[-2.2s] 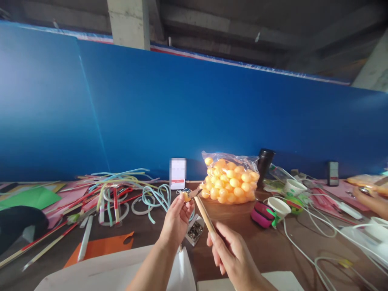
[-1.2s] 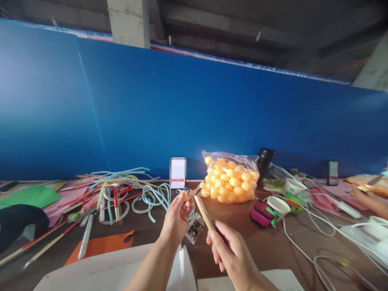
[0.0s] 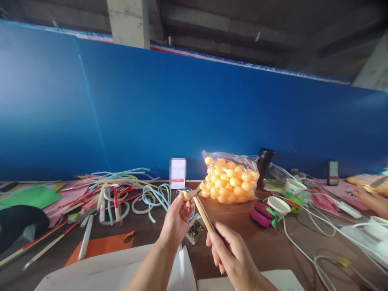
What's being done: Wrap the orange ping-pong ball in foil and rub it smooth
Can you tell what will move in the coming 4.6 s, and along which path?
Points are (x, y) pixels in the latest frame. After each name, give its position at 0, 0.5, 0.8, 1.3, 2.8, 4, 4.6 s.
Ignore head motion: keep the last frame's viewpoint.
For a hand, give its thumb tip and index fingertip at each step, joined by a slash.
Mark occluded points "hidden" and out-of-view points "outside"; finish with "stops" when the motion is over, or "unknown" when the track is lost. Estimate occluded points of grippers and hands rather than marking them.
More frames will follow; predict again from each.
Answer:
left hand: (183, 195)/(186, 193) (184, 195)/(186, 193) (184, 195)/(186, 193) (185, 195)/(187, 191) (187, 197)/(186, 189) (193, 198)/(188, 189) (187, 196)/(187, 193)

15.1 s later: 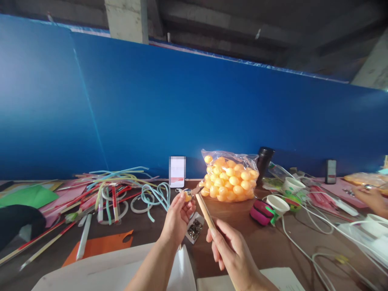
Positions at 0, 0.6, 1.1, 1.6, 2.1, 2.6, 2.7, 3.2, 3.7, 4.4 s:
left hand: (186, 194)/(187, 193) (187, 195)/(187, 188) (189, 196)/(187, 188) (190, 197)/(188, 188) (192, 197)/(189, 187) (193, 197)/(191, 188) (193, 197)/(191, 188) (196, 198)/(191, 189) (195, 197)/(190, 189) (191, 197)/(188, 187)

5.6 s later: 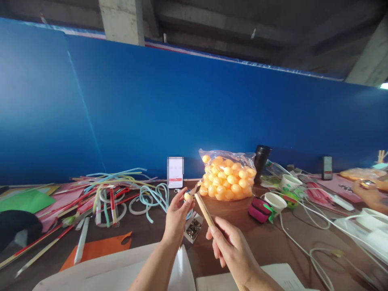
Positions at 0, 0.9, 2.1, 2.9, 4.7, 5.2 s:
small wooden-handled hammer: (209, 217) (209, 218) (220, 220) (215, 208) (215, 208) hidden
left hand: (190, 197)/(186, 188) (185, 196)/(183, 186) (180, 195)/(178, 186) (184, 196)/(182, 188) (188, 197)/(186, 189) (188, 198)/(186, 190)
right hand: (210, 224)/(208, 236) (210, 225)/(207, 237) (220, 229)/(218, 229) (203, 223)/(196, 222) (202, 205)/(198, 202) (203, 205)/(201, 203)

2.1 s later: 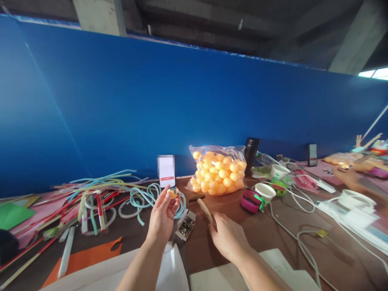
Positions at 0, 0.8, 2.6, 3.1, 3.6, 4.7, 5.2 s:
orange ping-pong ball with silver studs: (173, 192) (177, 195) (180, 195) (181, 196) (181, 195) (183, 196) (177, 194)
small wooden-handled hammer: (210, 217) (202, 205) (202, 205) hidden hidden hidden hidden
left hand: (171, 194)/(169, 185) (175, 195)/(173, 187) (178, 195)/(177, 188) (179, 196)/(177, 188) (179, 196)/(178, 187) (179, 198)/(180, 188) (174, 196)/(176, 192)
right hand: (213, 224)/(212, 223) (195, 220)/(189, 220) (193, 203)/(189, 200) (194, 202)/(193, 200) (194, 202)/(192, 200) (196, 200)/(197, 198) (196, 197)/(196, 201)

